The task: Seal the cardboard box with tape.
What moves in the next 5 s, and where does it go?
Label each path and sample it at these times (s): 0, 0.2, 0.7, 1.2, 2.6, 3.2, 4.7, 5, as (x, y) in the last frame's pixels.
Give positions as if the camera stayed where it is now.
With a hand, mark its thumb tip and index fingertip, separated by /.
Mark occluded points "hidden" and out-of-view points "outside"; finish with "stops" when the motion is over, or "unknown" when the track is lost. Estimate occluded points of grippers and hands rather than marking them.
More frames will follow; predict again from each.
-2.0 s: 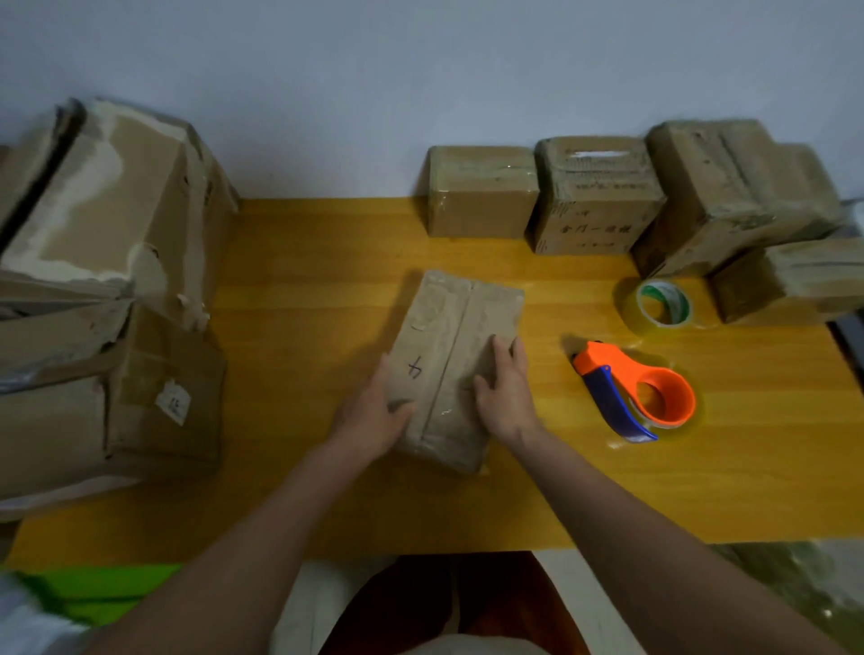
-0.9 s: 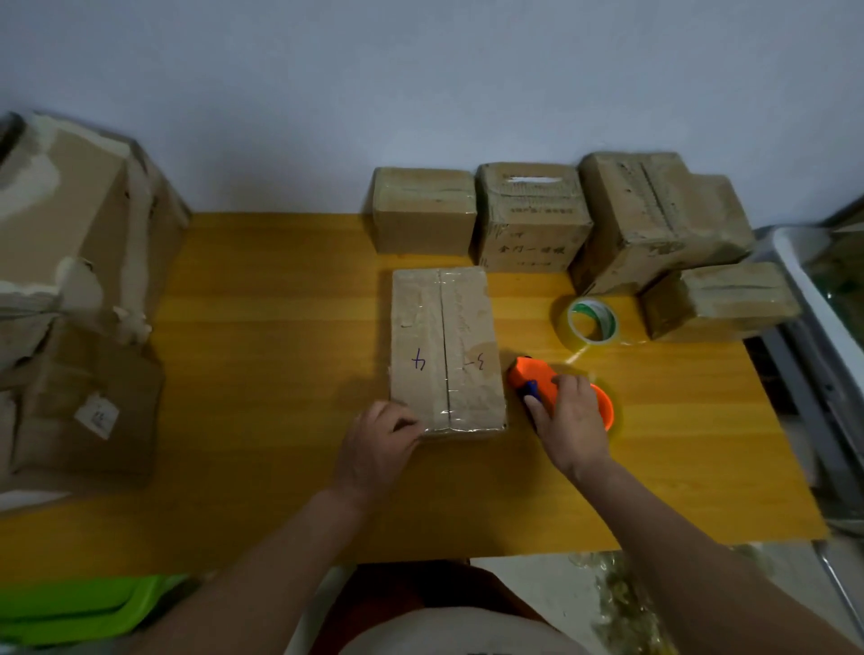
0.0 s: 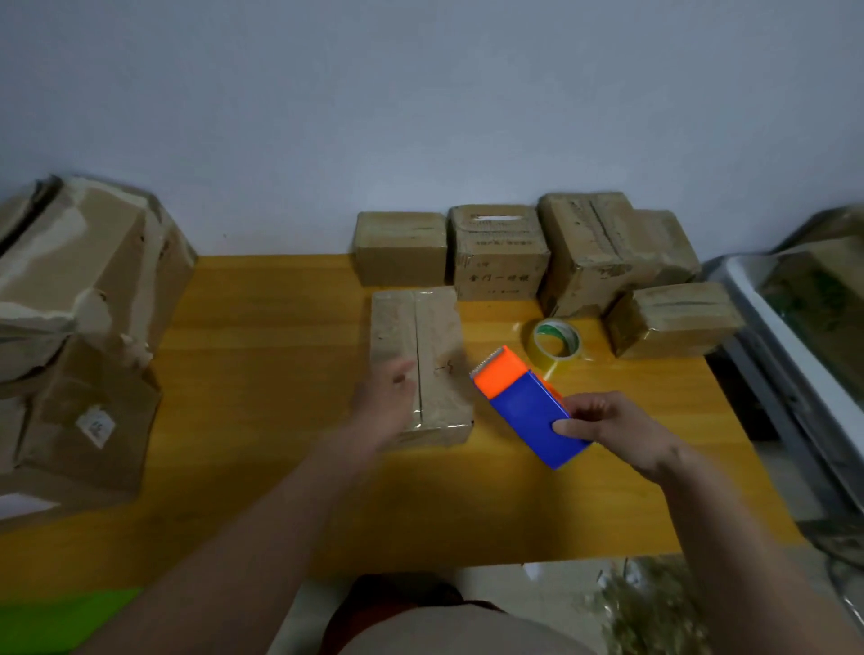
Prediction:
orange and blue tape dispenser: (531, 406) (530, 419) (518, 438) (503, 504) (489, 426) (487, 426) (549, 429) (555, 431)
left hand: (410, 377)/(414, 359) (442, 362)/(459, 369) (443, 378)/(455, 394) (433, 451)/(433, 452) (354, 416)/(358, 422) (375, 448)/(396, 389) (428, 463)/(456, 401) (425, 463)/(457, 403)
right hand: (554, 430)/(544, 426) (559, 442)/(541, 426) (551, 456)/(525, 439) (533, 521)/(496, 496) (451, 421)/(493, 407) (455, 426)/(491, 411) (522, 429)/(551, 422) (533, 434)/(557, 429)

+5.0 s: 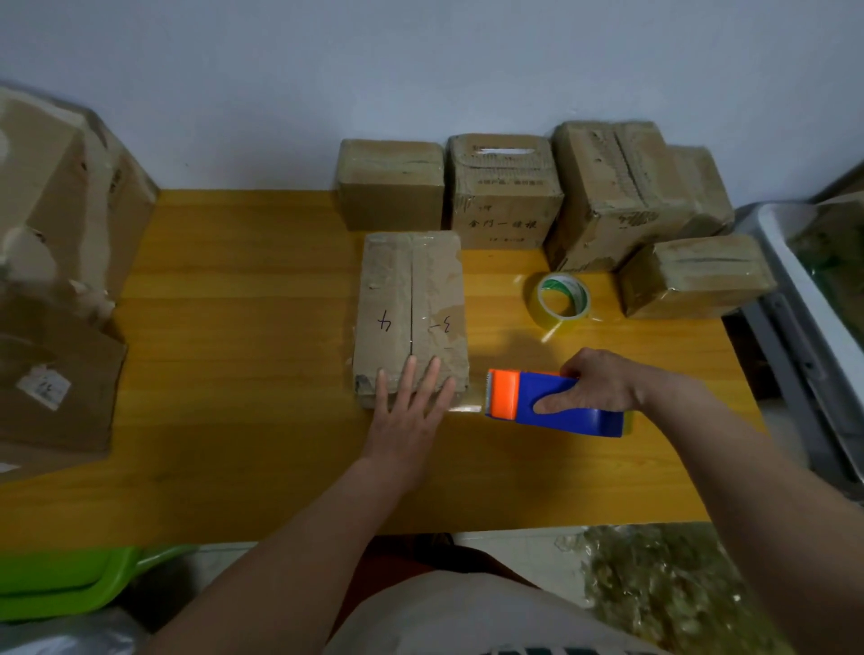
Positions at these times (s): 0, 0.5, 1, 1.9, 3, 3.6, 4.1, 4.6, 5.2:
small cardboard box marked 4: (412, 316) (412, 316) (412, 316) (412, 316) (354, 350) (344, 359) stops
orange and blue tape dispenser: (556, 402) (556, 400) (604, 368) (567, 393) stops
left hand: (414, 429)/(450, 368) (429, 434)/(452, 363) (433, 445)/(450, 363) (397, 433)/(384, 358) (401, 441)/(398, 342) (438, 411)/(383, 332) (418, 416)/(389, 328) (392, 405)/(374, 335) (394, 403)/(372, 334)
right hand: (532, 407)/(559, 401) (537, 397)/(565, 388) (564, 365)/(577, 364) (490, 387)/(481, 383) (436, 343)/(459, 322) (480, 296)/(469, 302) (461, 328)/(446, 344) (461, 350)/(435, 351) (431, 385)/(437, 374)

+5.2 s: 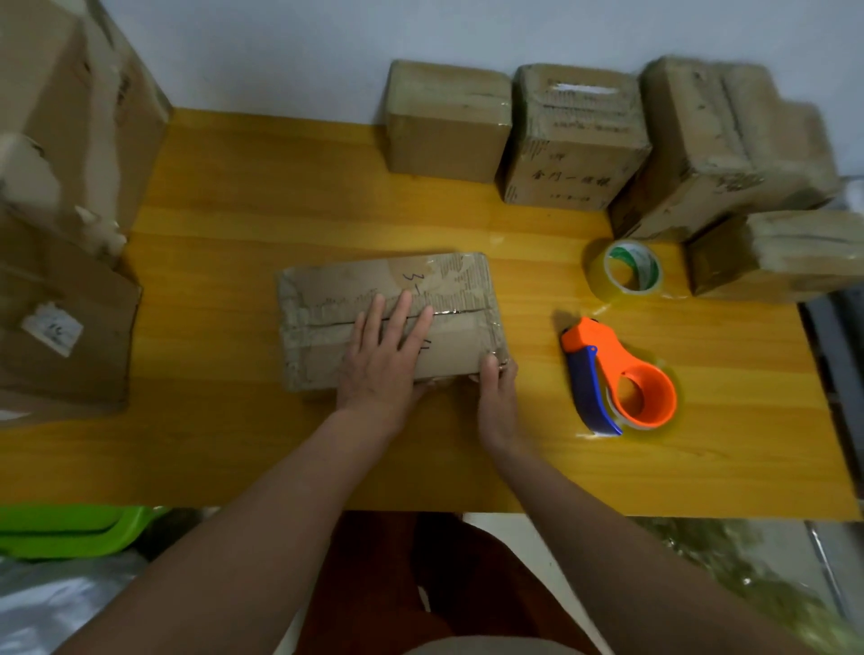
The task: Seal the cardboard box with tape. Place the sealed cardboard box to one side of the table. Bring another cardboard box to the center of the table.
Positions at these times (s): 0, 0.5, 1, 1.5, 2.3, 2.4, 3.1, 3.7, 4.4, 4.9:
small cardboard box marked 4: (391, 321) (392, 323) (328, 268) (279, 185) (274, 112) (267, 108) (274, 122) stops
larger cardboard box with white label: (62, 317) (62, 317) (62, 317) (62, 317) (62, 317) (62, 317) outside outside (352, 300) (470, 292)
left hand: (444, 373)/(425, 295) (394, 358)/(316, 290) (253, 315)/(194, 270) (228, 281)/(224, 198) (217, 195)/(227, 120) (230, 192)/(228, 118) outside outside (242, 316)/(200, 254) (399, 331)/(337, 224)
right hand: (485, 356)/(488, 344) (499, 345)/(507, 322) (409, 331)/(406, 261) (357, 236)/(331, 193) (338, 154)/(314, 111) (335, 159)/(303, 109) outside outside (422, 302)/(438, 284) (543, 276)/(551, 253)

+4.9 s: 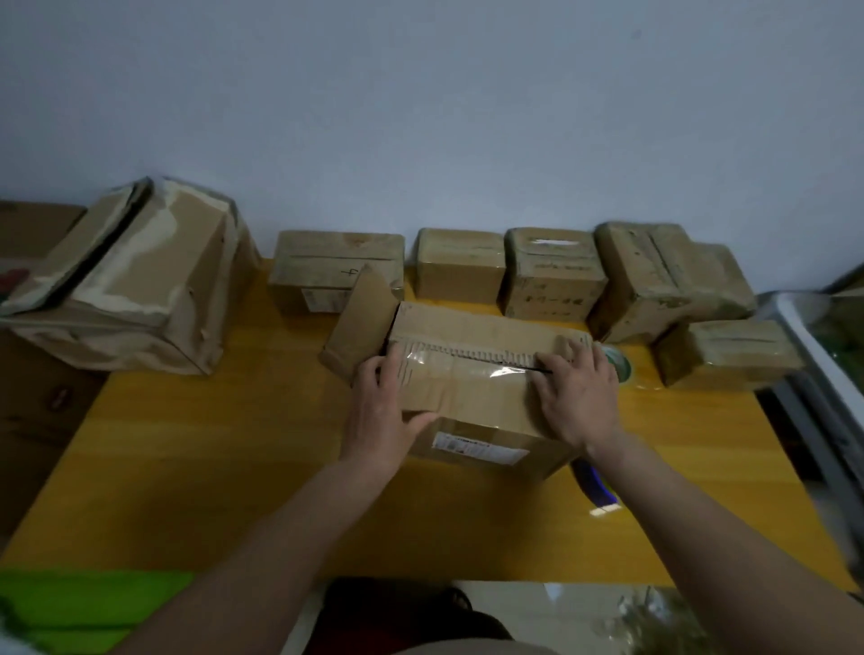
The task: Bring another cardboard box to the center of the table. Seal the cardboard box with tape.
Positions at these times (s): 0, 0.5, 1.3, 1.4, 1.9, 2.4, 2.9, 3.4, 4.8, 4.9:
orange and blue tape dispenser: (595, 485) (595, 485) (595, 485) (595, 485) (595, 485) (595, 485) (595, 485) (595, 485) (612, 462) (610, 460)
larger cardboard box with white label: (483, 385) (488, 381) (499, 368) (502, 366) (496, 361) (492, 358) (484, 360) (482, 361) (491, 391) (491, 391)
left hand: (437, 410)/(397, 340) (403, 367)/(397, 356) (395, 403)/(404, 421) (410, 398)/(400, 413) (476, 351)/(437, 316) (467, 367)/(439, 378) (426, 382)/(427, 352) (437, 351)/(412, 289) (571, 441)/(561, 356) (572, 442)/(561, 358)
right hand: (534, 371)/(539, 355) (499, 356)/(510, 359) (531, 294)/(535, 287) (533, 280)/(540, 279) (545, 282)/(523, 280) (537, 274)/(525, 275) (541, 301)/(537, 302) (527, 358)/(542, 319) (571, 448)/(611, 451) (577, 477)/(611, 456)

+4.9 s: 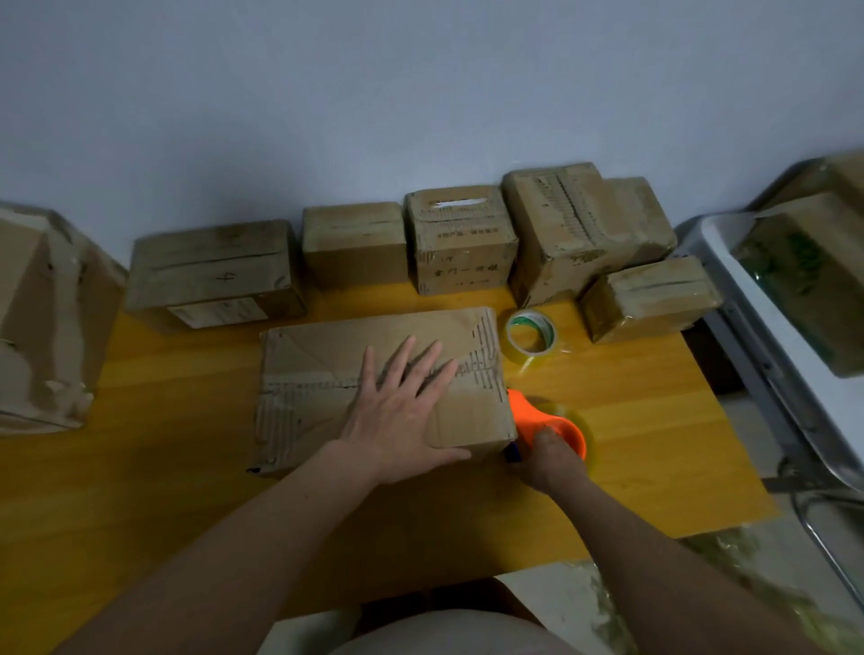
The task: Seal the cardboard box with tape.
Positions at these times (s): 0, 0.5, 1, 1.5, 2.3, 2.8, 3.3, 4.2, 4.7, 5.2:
orange and blue tape dispenser: (543, 431) (588, 381) (566, 378) (451, 413) (288, 430) (254, 412) (259, 419) (360, 413) (383, 401) (477, 385)
left hand: (473, 451)/(457, 353) (499, 390)/(462, 329) (471, 283)/(497, 292) (381, 304)/(393, 306) (220, 369)/(223, 367) (241, 382)/(256, 386) (253, 391)/(239, 347) (358, 468)/(291, 357) (371, 464)/(298, 355) (381, 439)/(301, 357)
right hand: (503, 464)/(539, 431) (576, 418)/(584, 415) (582, 384)/(559, 363) (460, 344)/(466, 356) (356, 372)/(381, 377) (336, 366)/(369, 368) (337, 364)/(370, 368) (385, 353)/(425, 355) (390, 350)/(432, 350) (457, 337)/(490, 336)

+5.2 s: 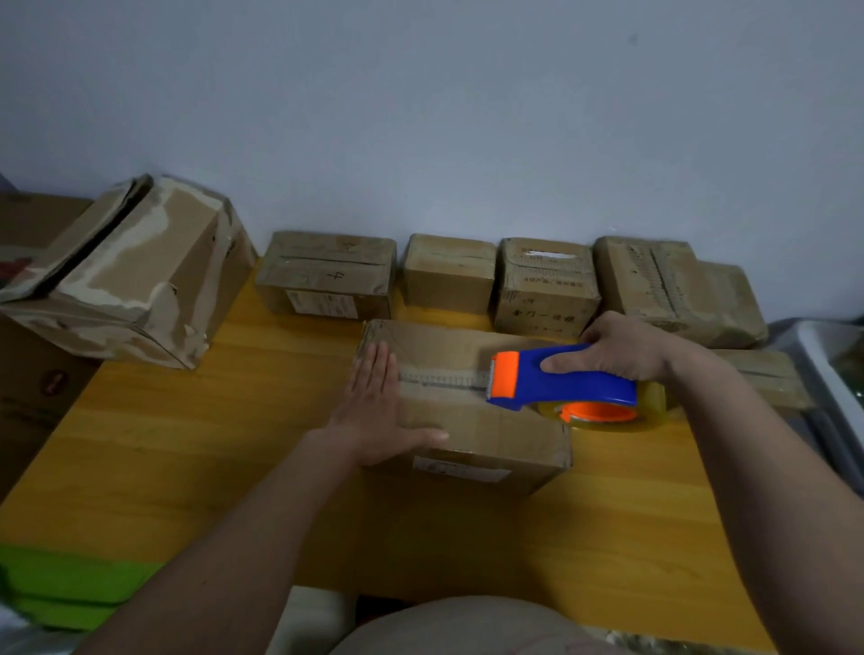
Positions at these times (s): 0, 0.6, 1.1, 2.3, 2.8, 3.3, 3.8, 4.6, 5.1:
orange and blue tape dispenser: (567, 384) (610, 383) (611, 392) (688, 394) (671, 389) (666, 386) (676, 385) (641, 396) (621, 431)
larger cardboard box with white label: (459, 405) (459, 406) (456, 403) (459, 401) (459, 394) (455, 387) stops
left hand: (445, 437)/(391, 350) (419, 396)/(390, 350) (419, 374)/(385, 339) (426, 375)/(380, 338) (430, 365)/(389, 334) (576, 376)/(567, 328) (576, 376)/(561, 326) (585, 395)/(557, 324) (595, 438)/(552, 337)
right hand: (538, 359)/(567, 369) (584, 362)/(605, 369) (597, 374)/(606, 386) (698, 389)/(671, 393) (663, 381)/(672, 389) (657, 376)/(667, 385) (666, 377)/(666, 383) (624, 388)/(656, 376) (629, 428)/(647, 450)

